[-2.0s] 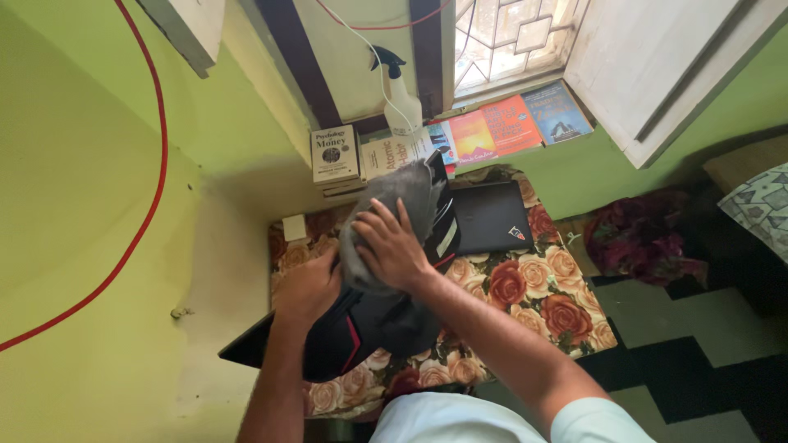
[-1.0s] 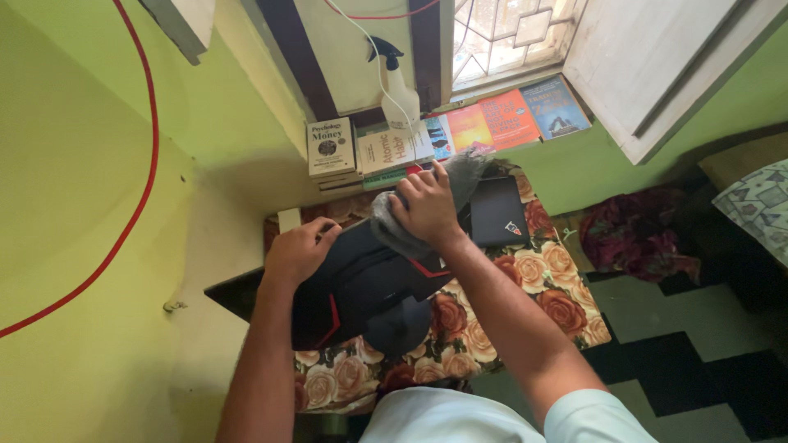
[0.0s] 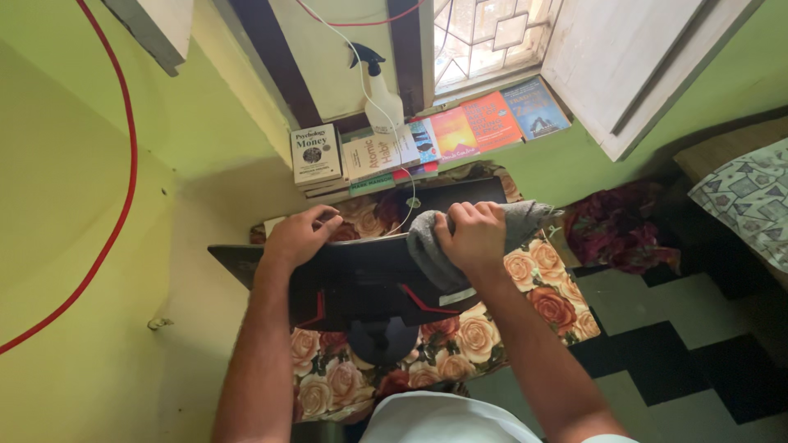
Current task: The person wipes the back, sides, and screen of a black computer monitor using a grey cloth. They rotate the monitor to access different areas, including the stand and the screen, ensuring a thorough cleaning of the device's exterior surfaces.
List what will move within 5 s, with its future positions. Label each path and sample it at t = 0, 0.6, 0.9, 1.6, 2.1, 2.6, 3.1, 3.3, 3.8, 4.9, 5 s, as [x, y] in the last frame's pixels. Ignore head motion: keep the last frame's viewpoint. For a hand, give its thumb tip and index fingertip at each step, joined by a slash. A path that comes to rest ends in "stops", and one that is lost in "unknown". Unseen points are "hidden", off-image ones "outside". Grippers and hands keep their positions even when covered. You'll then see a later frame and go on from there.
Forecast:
black computer monitor: [367, 278] [365, 279] [359, 289] [362, 280] [367, 278] [357, 273] [359, 267] [356, 264] [362, 267] [347, 281] [349, 283]
grey cloth: [470, 240] [466, 243] [416, 245] [359, 271] [323, 263] [245, 259] [252, 250] [263, 254] [314, 246] [375, 232] [376, 234]
left hand: [339, 221]/[334, 215] [340, 224]/[332, 219] [335, 224]/[330, 218] [410, 241]/[396, 233] [335, 239]/[329, 235] [241, 242]/[240, 236] [259, 246]/[249, 235] [285, 246]/[265, 232] [353, 230]/[326, 211] [403, 251]/[389, 220] [411, 259]/[398, 226]
right hand: [437, 214]/[453, 223] [423, 221]/[437, 226] [361, 259]/[376, 230] [419, 214]/[423, 217] [416, 236]/[435, 238] [409, 218]/[425, 223] [417, 204]/[427, 210] [408, 195]/[415, 185] [396, 216]/[407, 177] [343, 259]/[351, 218] [348, 253]/[356, 220]

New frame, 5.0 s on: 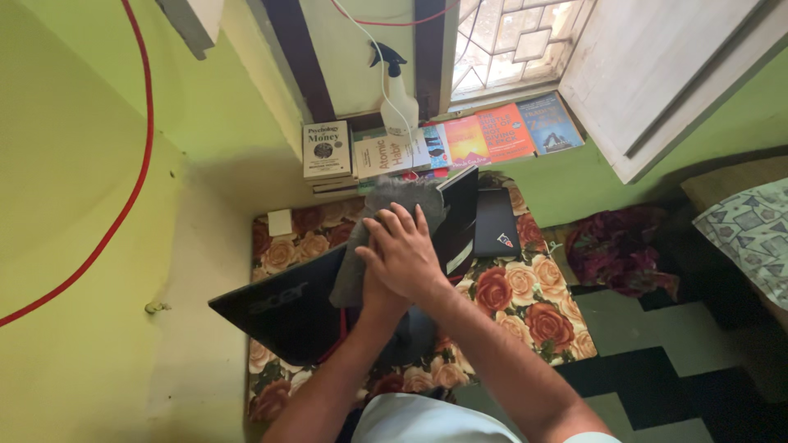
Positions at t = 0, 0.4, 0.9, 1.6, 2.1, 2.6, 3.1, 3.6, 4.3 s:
grey cloth: [388, 234] [397, 242] [387, 241] [401, 264] [391, 282] [412, 296] [407, 313] [411, 317] [411, 322]
left hand: [419, 261]/[409, 227] [371, 260]/[369, 249] [352, 230]/[348, 228] [367, 230]/[350, 234] [367, 240]/[351, 242] [364, 248]/[347, 252] [363, 249]/[346, 254] stops
right hand: [359, 250]/[369, 218] [372, 238]/[382, 209] [373, 249]/[382, 210] [385, 288]/[410, 236] [379, 322]/[382, 283] [419, 278]/[433, 255] [407, 326]/[417, 295] [410, 334]/[418, 305] [408, 326]/[419, 304]

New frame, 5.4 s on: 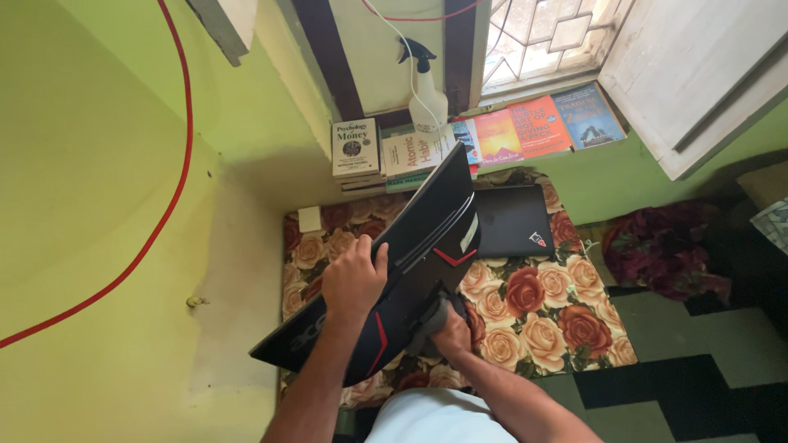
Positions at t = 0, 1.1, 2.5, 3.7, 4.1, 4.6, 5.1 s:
left hand: [383, 245]/[366, 249] [368, 248]/[353, 244] [381, 245]/[363, 248] stops
right hand: [427, 322]/[438, 300] [443, 348]/[442, 332] [437, 336]/[431, 310] [445, 336]/[433, 303] [440, 347]/[433, 311] [421, 355]/[412, 336] [432, 345]/[418, 320]

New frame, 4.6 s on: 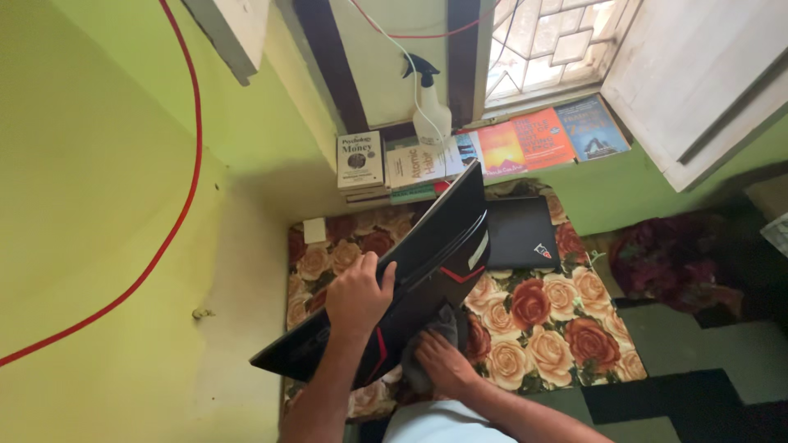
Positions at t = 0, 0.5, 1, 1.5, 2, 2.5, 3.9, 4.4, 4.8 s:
right hand: [427, 369]/[418, 349] [438, 358]/[423, 333] [441, 357]/[438, 317] [449, 346]/[438, 313] [454, 355]/[435, 317] [452, 357]/[426, 330] [442, 362]/[426, 328] [453, 351]/[435, 312] [437, 356]/[434, 318]

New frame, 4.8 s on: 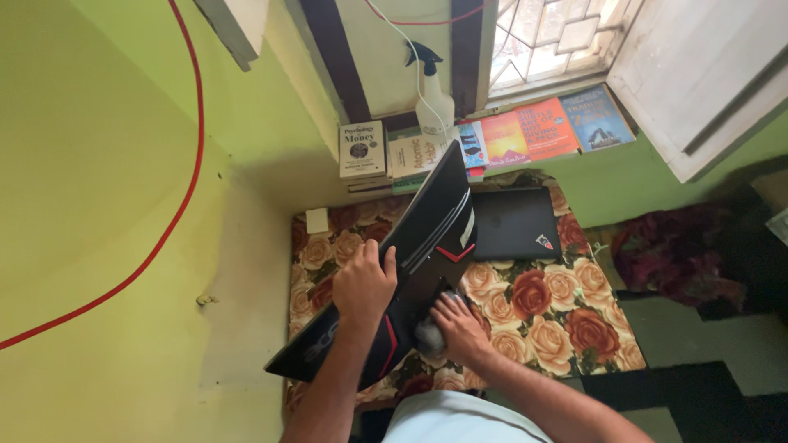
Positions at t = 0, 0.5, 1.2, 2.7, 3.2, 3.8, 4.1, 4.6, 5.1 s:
grey cloth: [435, 330] [440, 329] [433, 284] [443, 269] [486, 237] [448, 269] [442, 263] [466, 228] [410, 303]
left hand: [391, 247]/[372, 254] [393, 248]/[374, 253] [389, 247]/[373, 251] [393, 254]/[371, 246] [388, 259]/[368, 250] [391, 256]/[372, 250] [393, 259]/[372, 247] [390, 257]/[372, 254] [371, 255]/[355, 261]
right hand: [437, 346]/[435, 308] [448, 337]/[435, 305] [437, 301]/[431, 271] [451, 299]/[456, 246] [493, 238]/[496, 207] [454, 296]/[450, 248] [446, 288]/[448, 236] [468, 245]/[481, 201] [422, 338]/[410, 289]

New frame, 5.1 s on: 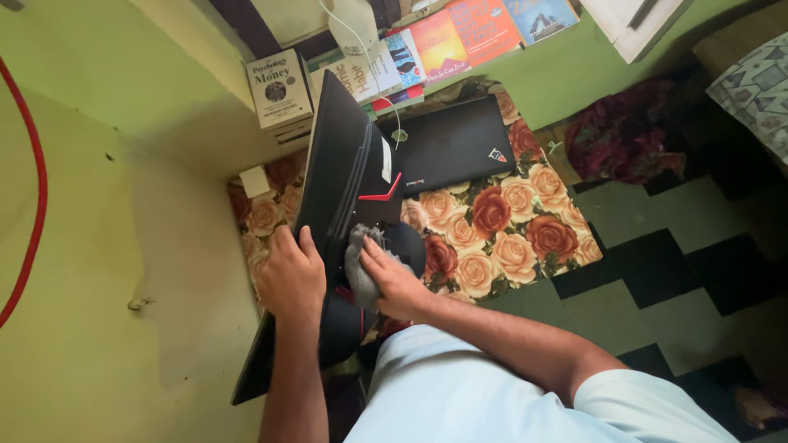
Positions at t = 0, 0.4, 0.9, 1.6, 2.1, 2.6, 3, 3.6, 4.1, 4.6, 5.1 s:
black computer monitor: [330, 244] [335, 247] [337, 242] [338, 241] [330, 249] [326, 252] [311, 256] [307, 260] [318, 266] [330, 258] [338, 255]
grey cloth: [364, 265] [366, 304] [372, 278] [359, 318] [372, 267] [353, 220] [376, 131] [355, 201] [360, 210] [364, 224] [355, 230]
left hand: [305, 228]/[290, 238] [308, 224]/[291, 229] [313, 222]/[300, 227] [313, 218]/[298, 223] [304, 222]/[297, 221] [314, 237]/[306, 236] [304, 239]/[297, 227] [305, 221]/[286, 211] [317, 248]/[303, 219] [382, 238]/[341, 213] [328, 250]/[294, 230]
right hand: [383, 297]/[361, 251] [380, 333]/[350, 289] [368, 301]/[333, 279] [345, 353]/[315, 348] [384, 277]/[380, 251] [346, 265]/[324, 230] [367, 144]/[365, 113] [313, 240]/[308, 208] [321, 248]/[314, 216] [360, 211]/[373, 192] [361, 191]/[370, 176]

